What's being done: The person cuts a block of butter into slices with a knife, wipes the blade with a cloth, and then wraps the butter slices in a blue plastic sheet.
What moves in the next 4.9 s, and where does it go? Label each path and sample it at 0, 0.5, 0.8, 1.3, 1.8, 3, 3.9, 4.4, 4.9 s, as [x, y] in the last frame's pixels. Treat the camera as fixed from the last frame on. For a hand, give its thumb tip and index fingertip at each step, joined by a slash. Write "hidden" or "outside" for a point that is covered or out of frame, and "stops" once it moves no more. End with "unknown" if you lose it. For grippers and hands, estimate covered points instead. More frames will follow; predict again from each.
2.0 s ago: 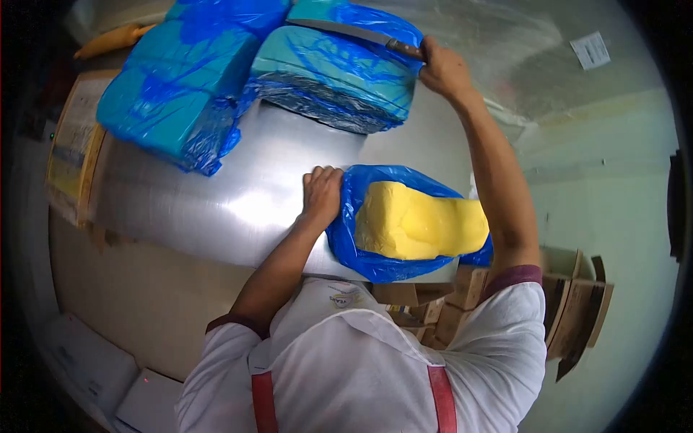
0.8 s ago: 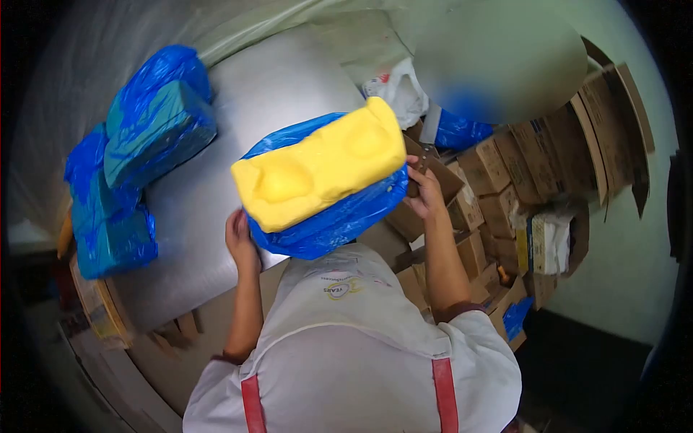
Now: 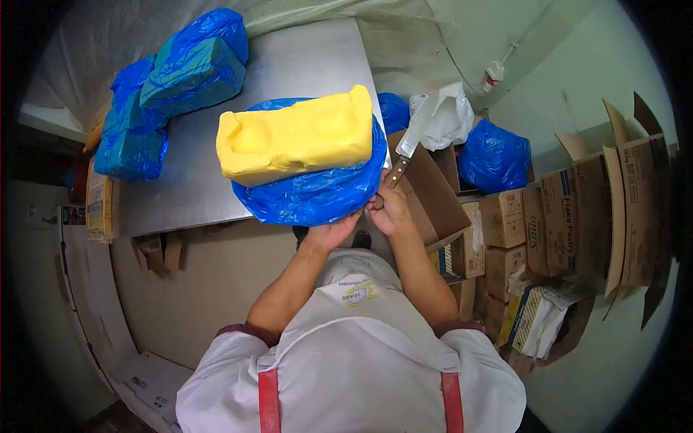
large knife with wooden handle: [410, 141] [424, 150] [414, 148] [436, 162] [422, 154] [407, 119] [389, 153] [340, 211] [306, 213]
yellow butter block: [296, 136] [297, 138] [301, 143] [303, 146] [304, 148] [310, 143] [291, 156] [265, 154] [257, 158]
blue plastic sheet: [311, 195] [318, 196] [322, 203] [323, 207] [323, 207] [298, 204] [285, 217] [261, 214] [262, 206]
left hand: [331, 184]/[355, 178] [351, 190]/[360, 180] [337, 203]/[355, 197] [343, 200]/[354, 195] [365, 216]/[366, 213] [232, 166]/[241, 162] [205, 175]/[204, 165] [203, 161]/[200, 149] [201, 194]/[199, 171]
right hand: [374, 178]/[382, 179] [385, 187]/[396, 182] [370, 191]/[369, 179] [382, 203]/[389, 202] [377, 203]/[384, 199] [370, 174]/[378, 165] [353, 191]/[358, 189] [297, 242]/[299, 248] [270, 256]/[271, 260]

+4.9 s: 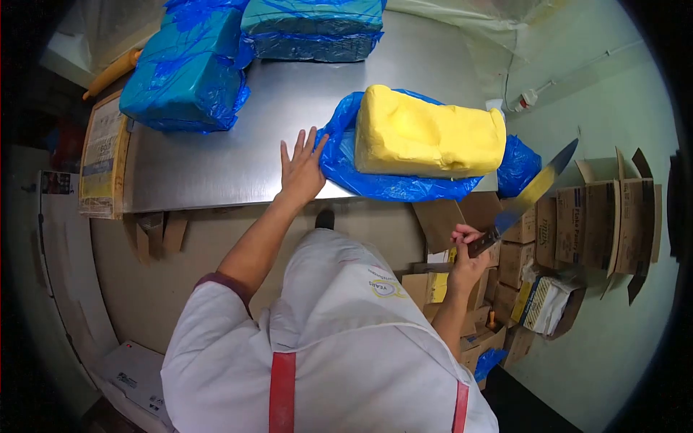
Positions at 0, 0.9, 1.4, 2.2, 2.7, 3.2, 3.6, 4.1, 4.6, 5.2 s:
large knife with wooden handle: [524, 200] [402, 134] [397, 133] [381, 149] [371, 174] [369, 179] [369, 140] [373, 152] [391, 237] [417, 142]
left hand: [320, 162]/[325, 134] [360, 71]/[358, 60] [389, 67]/[385, 57] [366, 88]/[368, 70] [352, 101]/[357, 78] [373, 76]/[369, 78] [377, 97]/[371, 94] [364, 91]/[360, 90] [376, 99]/[370, 96] [407, 66]/[399, 62]
right hand: [460, 236]/[466, 240] [400, 196]/[409, 198] [393, 193]/[403, 199] [382, 202]/[389, 199] [367, 196]/[377, 197] [367, 198]/[374, 198] [371, 204]/[374, 199] [370, 195]/[371, 194] [407, 303]/[415, 300] [411, 205]/[424, 192]

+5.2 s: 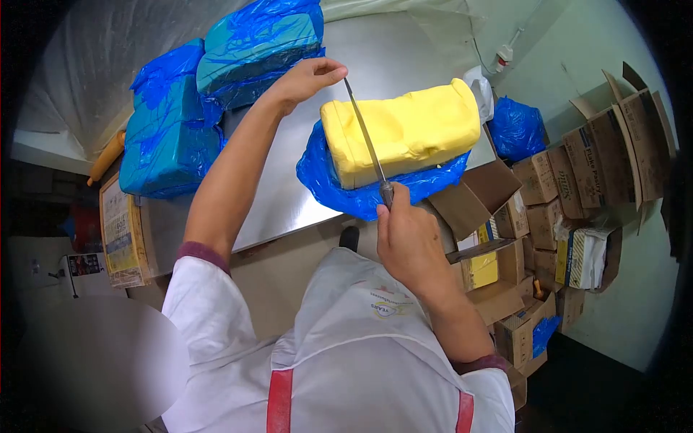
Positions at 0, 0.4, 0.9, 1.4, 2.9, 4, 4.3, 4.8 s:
large knife with wooden handle: [369, 146] [367, 145] [368, 161] [368, 187] [415, 136] [380, 177] [377, 183] [371, 163]
left hand: [346, 73]/[343, 72] [348, 84]/[348, 78] [345, 104]/[343, 89] [339, 115]/[339, 89] [360, 72]/[356, 76] [353, 114]/[351, 92] [346, 114]/[348, 85] [382, 159]/[378, 138]
right hand: [382, 209]/[394, 192] [381, 208]/[394, 205] [381, 214]/[387, 206] [372, 209]/[381, 207] [430, 213]/[438, 203] [392, 208]/[394, 203] [387, 211]/[389, 205] [388, 213]/[390, 206]

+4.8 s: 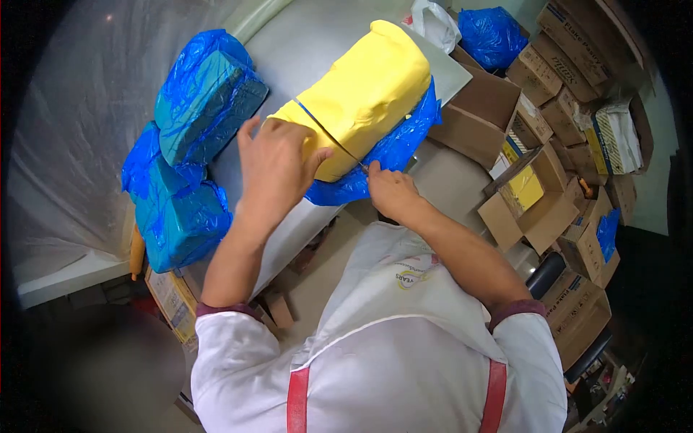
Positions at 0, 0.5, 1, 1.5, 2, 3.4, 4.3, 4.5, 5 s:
large knife with wooden handle: [341, 146] [359, 164] [333, 106] [334, 118] [361, 146] [344, 130] [344, 89] [341, 94] [350, 107]
left hand: [323, 148]/[308, 131] [324, 156]/[317, 149] [277, 64]/[276, 59] [298, 72]/[292, 61] [314, 96]/[301, 73] [309, 103]/[301, 103] [298, 47]/[297, 44] [294, 54]/[293, 50] [311, 70]/[309, 55]
right hand: [380, 185]/[380, 177] [398, 210]/[400, 202] [387, 175]/[401, 164] [373, 167]/[387, 161] [387, 173]/[388, 163] [386, 178]/[384, 172] [390, 150]/[406, 144] [387, 152]/[403, 148] [388, 155]/[401, 152]

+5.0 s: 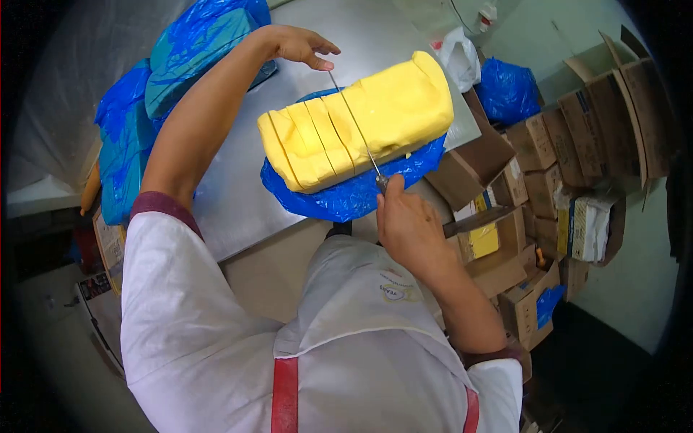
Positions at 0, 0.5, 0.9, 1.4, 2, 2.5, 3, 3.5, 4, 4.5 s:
large knife with wooden handle: [362, 135] [369, 174] [367, 172] [363, 146] [411, 141] [386, 133] [380, 154] [377, 161] [375, 142] [447, 133]
left hand: [333, 73]/[336, 53] [331, 101]/[339, 60] [355, 79]/[338, 71] [350, 122]/[337, 101] [372, 46]/[356, 36] [360, 59]/[344, 48] [345, 93]/[340, 71] [350, 86]/[339, 52] [361, 120]/[338, 103] [383, 36]/[362, 30]
right hand: [381, 199]/[395, 199] [376, 197]/[386, 194] [379, 205]/[383, 195] [381, 205]/[382, 205] [426, 219]/[441, 213] [406, 203]/[419, 198] [392, 194]/[404, 191] [383, 191]/[394, 190] [386, 189]/[396, 185] [468, 222]/[477, 214]

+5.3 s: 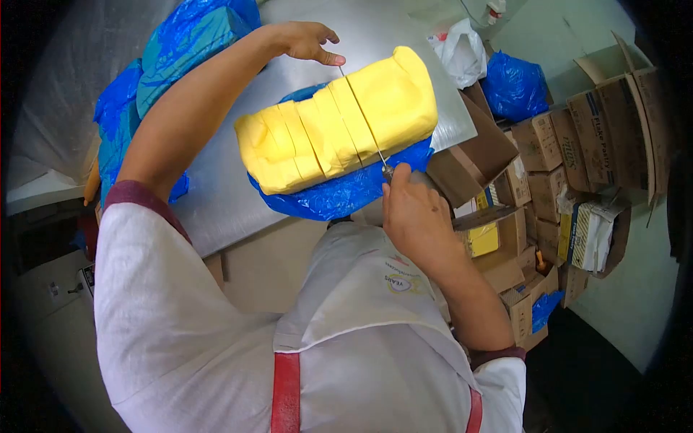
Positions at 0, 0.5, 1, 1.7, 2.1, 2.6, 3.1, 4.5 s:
large knife with wooden handle: [371, 134] [374, 155] [375, 157] [433, 142] [395, 116] [389, 126] [391, 159] [476, 178]
left hand: [344, 67]/[333, 40] [336, 92]/[341, 47] [354, 98]/[335, 96] [354, 17]/[342, 20] [367, 32]/[347, 32] [361, 57]/[344, 39] [347, 89]/[346, 49] [373, 29]/[357, 24]
right hand: [387, 190]/[404, 188] [378, 183]/[391, 182] [380, 184]/[391, 182] [453, 240]/[464, 228] [411, 187]/[428, 187] [404, 183]/[420, 183] [392, 179]/[404, 178] [485, 263]/[495, 249]

